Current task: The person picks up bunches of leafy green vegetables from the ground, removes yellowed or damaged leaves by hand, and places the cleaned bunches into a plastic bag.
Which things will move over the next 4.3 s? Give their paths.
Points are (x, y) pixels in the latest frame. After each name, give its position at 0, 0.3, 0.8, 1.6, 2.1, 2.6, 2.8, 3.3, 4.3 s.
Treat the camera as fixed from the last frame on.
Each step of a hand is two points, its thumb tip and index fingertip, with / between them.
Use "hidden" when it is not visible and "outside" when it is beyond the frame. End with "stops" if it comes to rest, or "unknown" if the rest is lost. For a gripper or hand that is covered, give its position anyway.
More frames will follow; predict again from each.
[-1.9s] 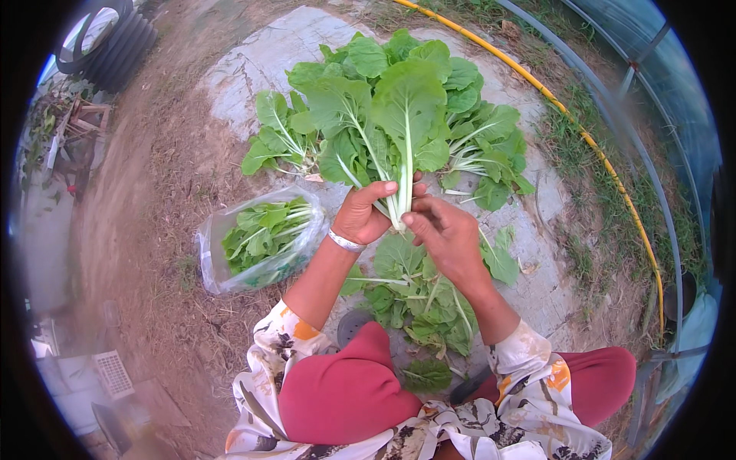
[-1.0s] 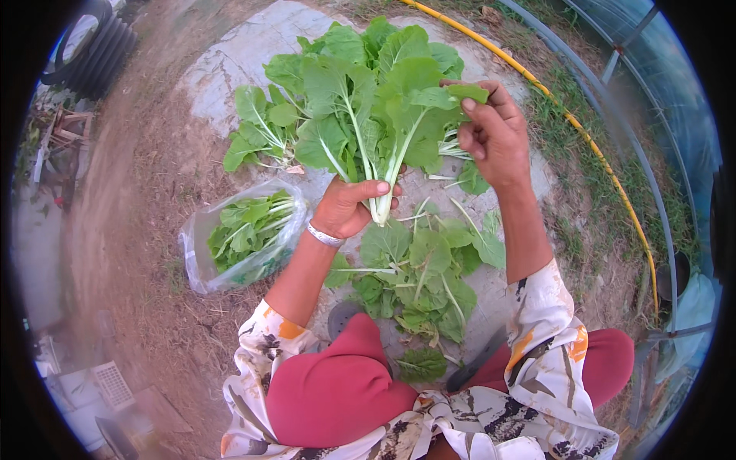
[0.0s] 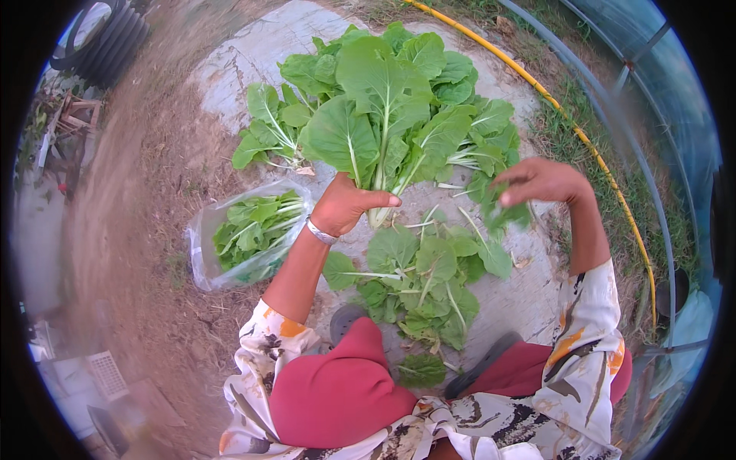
large bunch of leafy greens: (379, 121) (390, 137) (400, 154) (396, 154) (403, 155) (381, 145) (385, 152) (383, 152) (236, 185)
torn green leaf piece: hidden hidden (428, 100) (549, 210) (501, 306) stops
left hand: (394, 201)/(392, 167) (402, 213)/(402, 169) (408, 229)/(410, 186) (377, 197)/(386, 159) (369, 182)/(384, 149) (383, 194)/(382, 156) (392, 201)/(393, 168) (386, 199)/(381, 170) (203, 256)/(185, 249)
right hand: (503, 203)/(500, 195) (455, 152)/(452, 139) (460, 154)/(443, 149) (525, 170)/(529, 165) (464, 206)/(460, 184) (538, 164)/(517, 158) (464, 243)/(461, 236) (391, 228)/(400, 184) (262, 223)/(257, 192)

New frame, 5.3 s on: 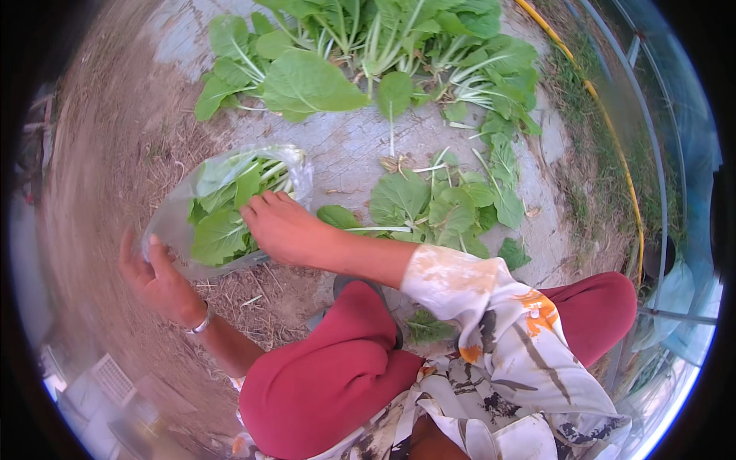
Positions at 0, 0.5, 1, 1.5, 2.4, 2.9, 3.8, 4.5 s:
small bunch of leafy greens: hidden hidden hidden (503, 97) (548, 96) (524, 44) (414, 59) (361, 63)
left hand: (152, 240)/(133, 231) (355, 157)/(351, 120) (431, 184)/(438, 164) (441, 186)/(445, 168) (432, 180)/(434, 164) (453, 116)/(459, 107) (455, 128)/(443, 113) (409, 93)/(397, 85)
right hand: (270, 234)/(253, 215) (428, 215)/(417, 188) (457, 123)/(462, 122) (468, 106)/(464, 119) (567, 109)/(559, 112) (526, 148)/(505, 147) (461, 140)/(464, 128) (446, 222)/(445, 184)

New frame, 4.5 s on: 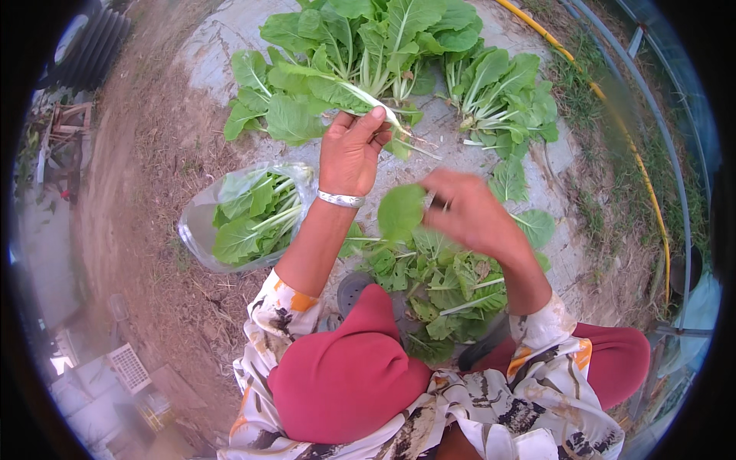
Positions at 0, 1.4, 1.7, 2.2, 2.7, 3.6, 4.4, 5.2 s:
small bunch of leafy greens: (336, 90) (392, 96) (390, 88) (407, 85) (443, 97) (389, 115) (373, 103) (326, 123)
white-stemmed leafy plant: hidden (508, 97) (508, 97) (508, 97) (508, 97) (527, 110) (567, 63) (335, 117)
left hand: (377, 110)/(371, 105) (442, 122)/(443, 114) (430, 109)/(439, 108) (429, 149)/(423, 123) (442, 164)/(423, 121) (410, 149)/(414, 146) (403, 133)/(407, 127) (392, 131)/(398, 117)
right hand: (414, 222)/(416, 188) (441, 157)/(430, 163) (455, 160)/(454, 165) (465, 133)/(462, 126) (480, 104)/(480, 101) (487, 123)/(492, 132) (535, 104)/(539, 103) (437, 133)/(435, 135)

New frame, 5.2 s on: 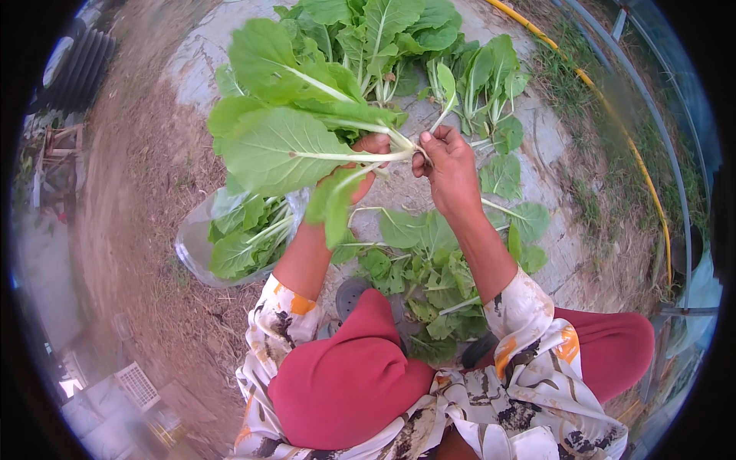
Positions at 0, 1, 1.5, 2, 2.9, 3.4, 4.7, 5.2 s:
small bunch of leafy greens: (311, 132) (308, 119) (324, 117) (318, 115) (331, 115) (312, 112) (315, 113) (345, 114)
white-stemmed leafy plant: (316, 127) (309, 80) (325, 91) (304, 89) (324, 74) (304, 82) (272, 78) (356, 75)
oval leaf with long stalk: hidden hidden hidden hidden (455, 63) (436, 136) stops
left hand: (376, 135)/(382, 121) (352, 119)/(363, 101) (378, 142)/(378, 104) (384, 146)/(376, 106) (394, 152)/(388, 128) (379, 146)/(370, 99) (325, 179)/(373, 112) (376, 156)/(393, 132)
right hand: (423, 134)/(421, 135) (463, 132)/(470, 116) (405, 162)/(410, 148) (426, 148)/(428, 147) (445, 107)/(434, 112) (454, 143)/(458, 136) (425, 192)/(427, 193) (496, 126)/(506, 124)

